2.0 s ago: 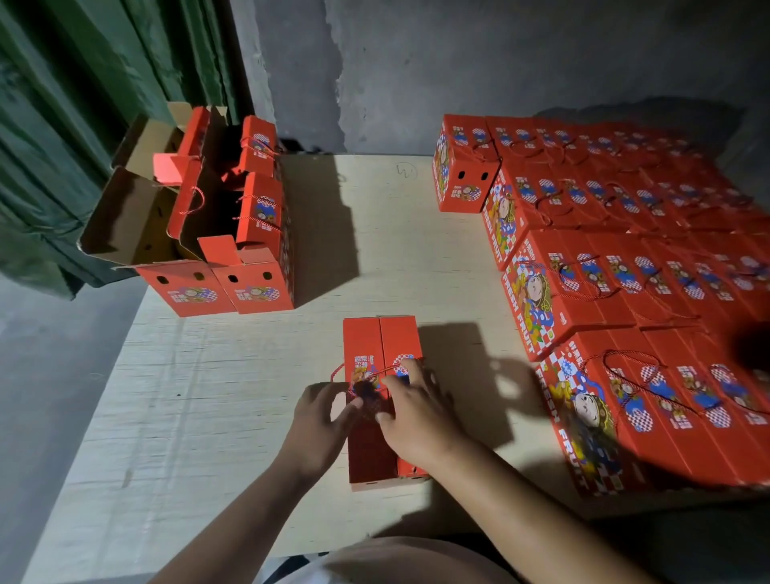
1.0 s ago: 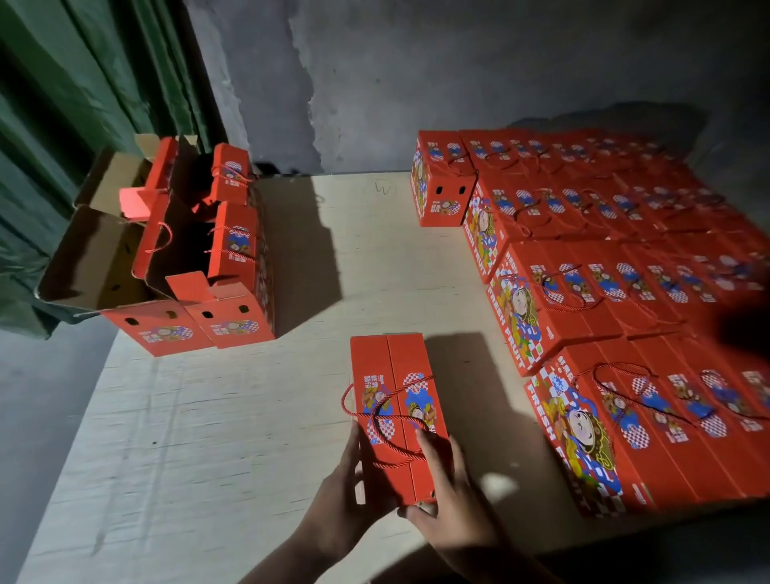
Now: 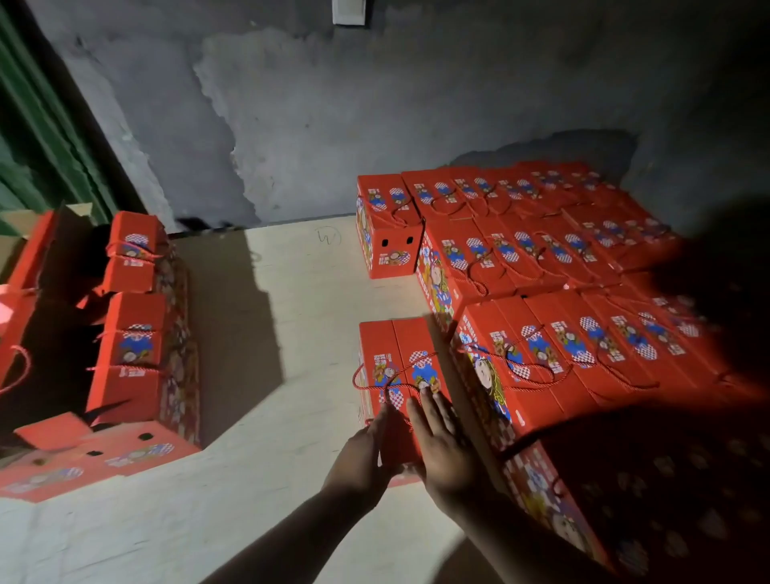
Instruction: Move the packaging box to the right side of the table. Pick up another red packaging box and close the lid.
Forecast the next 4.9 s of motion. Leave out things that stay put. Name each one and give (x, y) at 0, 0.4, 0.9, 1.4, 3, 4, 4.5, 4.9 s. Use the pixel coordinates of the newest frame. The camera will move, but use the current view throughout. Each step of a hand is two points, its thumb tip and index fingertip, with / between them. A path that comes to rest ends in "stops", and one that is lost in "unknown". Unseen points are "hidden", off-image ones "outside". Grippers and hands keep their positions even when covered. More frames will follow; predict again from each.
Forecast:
red printed fruit box with cord handles: (403, 388) (406, 328) (408, 288) (409, 274) (412, 287) stops
red printed fruit box with cord handles: (126, 383) (126, 383) (126, 383) (126, 383) hidden hidden (241, 454) (258, 538)
left hand: (403, 465)/(383, 397) (407, 380)/(391, 333) (412, 324)/(397, 295) (419, 310)/(401, 283) unknown
right hand: (406, 480)/(415, 411) (413, 370)/(418, 320) (418, 319)/(419, 278) (428, 308)/(422, 268) unknown

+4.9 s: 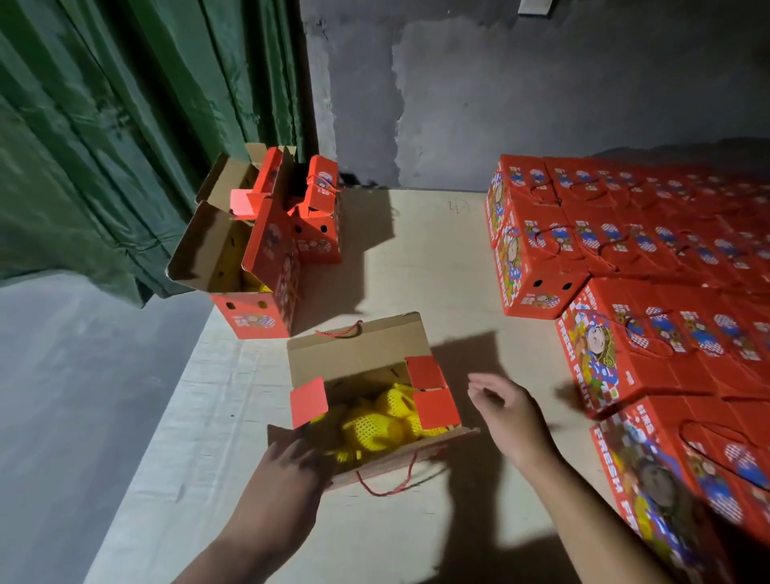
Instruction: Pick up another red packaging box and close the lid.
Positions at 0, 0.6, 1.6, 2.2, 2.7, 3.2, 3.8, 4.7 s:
red printed fruit box with cord handles: (373, 415) (363, 437) stops
left hand: (320, 499)/(331, 490) (326, 466)/(319, 485) (267, 442)/(261, 414) (285, 475)/(298, 428) (257, 503)/(296, 444) (287, 470)/(287, 424) (318, 506)/(315, 442) (324, 479)/(314, 448)
right hand: (475, 393)/(469, 381) (378, 451)/(370, 430) (452, 430)/(464, 397) (437, 444)/(425, 396) (475, 449)/(427, 414) (443, 430)/(441, 396) (420, 475)/(416, 415) (418, 469)/(415, 413)

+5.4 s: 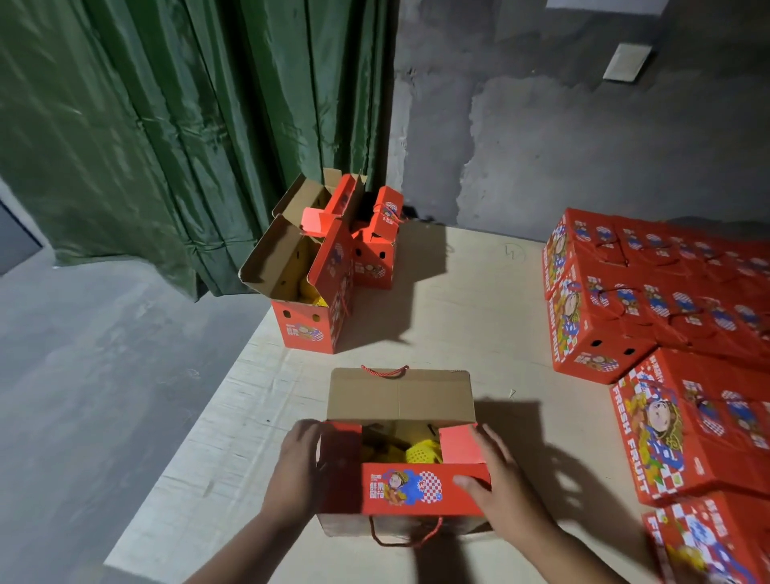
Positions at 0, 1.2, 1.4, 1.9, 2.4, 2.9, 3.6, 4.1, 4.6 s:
red printed fruit box with cord handles: (402, 467) (408, 474) (403, 474) (405, 476) (405, 479) (404, 478) (404, 478) (405, 478) (411, 480)
left hand: (337, 464)/(344, 433) (356, 445)/(347, 414) (361, 464)/(352, 413) (369, 462)/(365, 414) (368, 494)/(354, 433) (365, 493)/(336, 431) (356, 529)/(333, 433) (356, 519)/(331, 432) (350, 523)/(337, 431)
right hand: (458, 479)/(471, 429) (460, 468)/(470, 436) (451, 465)/(453, 426) (444, 473)/(449, 424) (434, 542)/(457, 442) (442, 532)/(463, 449) (409, 429)/(435, 411) (415, 419)/(407, 403) (410, 421)/(410, 373)

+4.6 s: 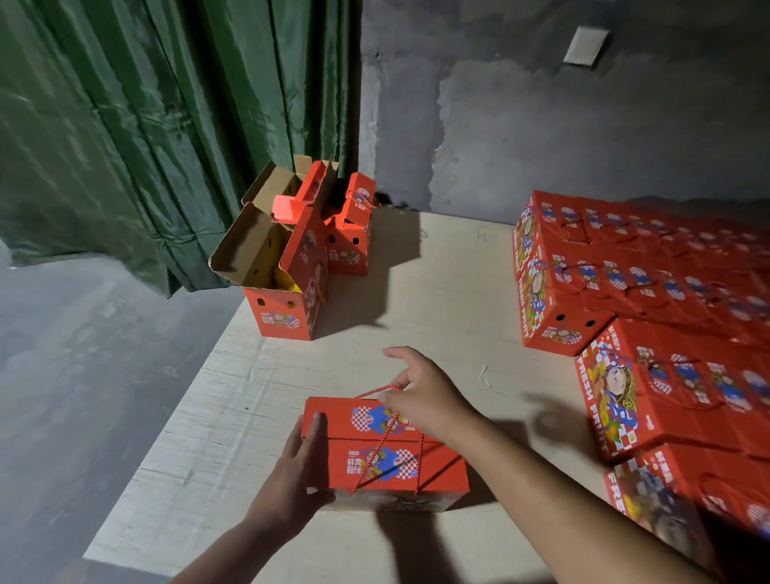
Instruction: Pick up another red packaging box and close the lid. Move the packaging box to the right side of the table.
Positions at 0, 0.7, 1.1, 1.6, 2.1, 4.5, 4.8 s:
red printed fruit box with cord handles: (385, 450) (461, 455) (514, 444) (566, 406) (591, 371) (587, 380) (587, 380)
red printed fruit box with cord handles: (278, 272) (278, 272) (278, 272) (278, 272) (278, 272) hidden (328, 431)
left hand: (329, 496)/(313, 410) (463, 513)/(437, 431) (519, 537)/(491, 415) (567, 469)/(543, 390) (572, 414)/(563, 358) unknown
right hand: (381, 394)/(381, 349) (462, 372)/(477, 348) (537, 372)/(546, 349) (598, 337)/(609, 313) (633, 325)/(640, 300) unknown

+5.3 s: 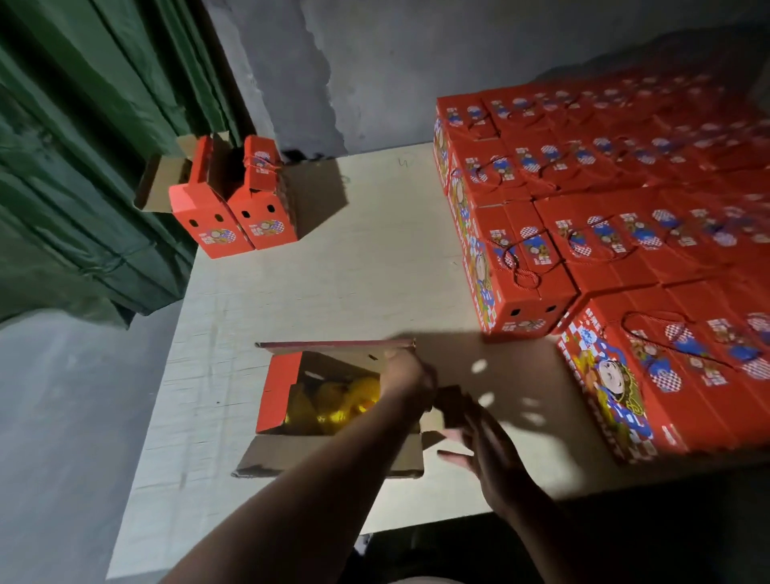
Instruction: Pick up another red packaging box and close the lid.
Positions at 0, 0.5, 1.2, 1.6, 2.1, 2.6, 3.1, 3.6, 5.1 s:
red printed fruit box with cord handles: (340, 407) (354, 396) (355, 398) (353, 399) (353, 412) (354, 429) (355, 431) (353, 430) (350, 424)
left hand: (423, 375)/(417, 373) (367, 341)/(368, 303) (278, 383)/(278, 362) (280, 395)/(274, 365) (273, 415)/(275, 381) (275, 426)/(276, 394) (281, 450)/(281, 399) (261, 476)/(282, 434) (295, 467)/(278, 420)
right hand: (462, 405)/(450, 399) (433, 398)/(431, 387) (462, 379)/(446, 383) (433, 376)/(422, 370) (412, 392)/(418, 370) (416, 417)/(414, 383) (411, 418)/(406, 383) (429, 426)/(401, 398) (411, 434)/(413, 383)

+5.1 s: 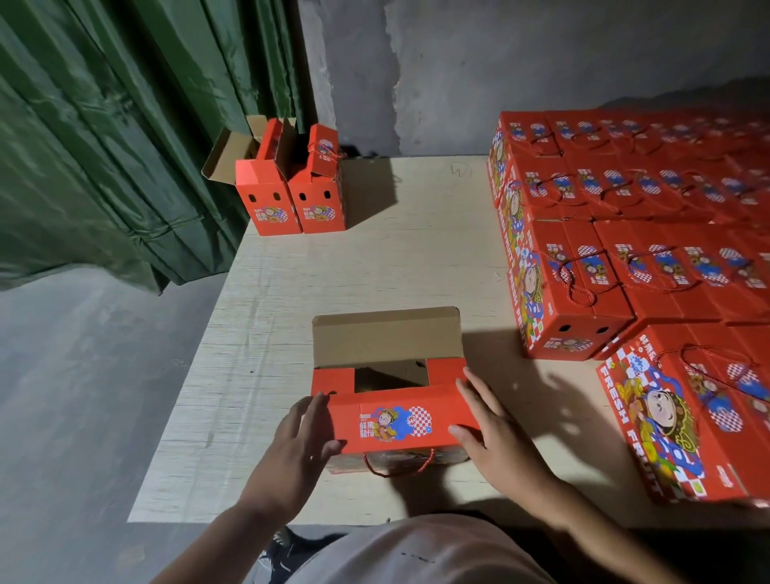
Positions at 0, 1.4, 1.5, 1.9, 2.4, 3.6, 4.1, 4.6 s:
left hand: (338, 438)/(324, 390) (347, 464)/(346, 402) (346, 462)/(345, 400) (344, 463)/(344, 394) (345, 451)/(338, 394) (329, 409)/(335, 398) (330, 402)/(307, 367) (331, 402)/(324, 365)
right hand: (452, 427)/(461, 377) (445, 452)/(449, 396) (444, 450)/(449, 394) (444, 452)/(448, 395) (443, 450)/(448, 394) (461, 405)/(454, 382) (462, 393)/(452, 363) (452, 391)/(461, 351)

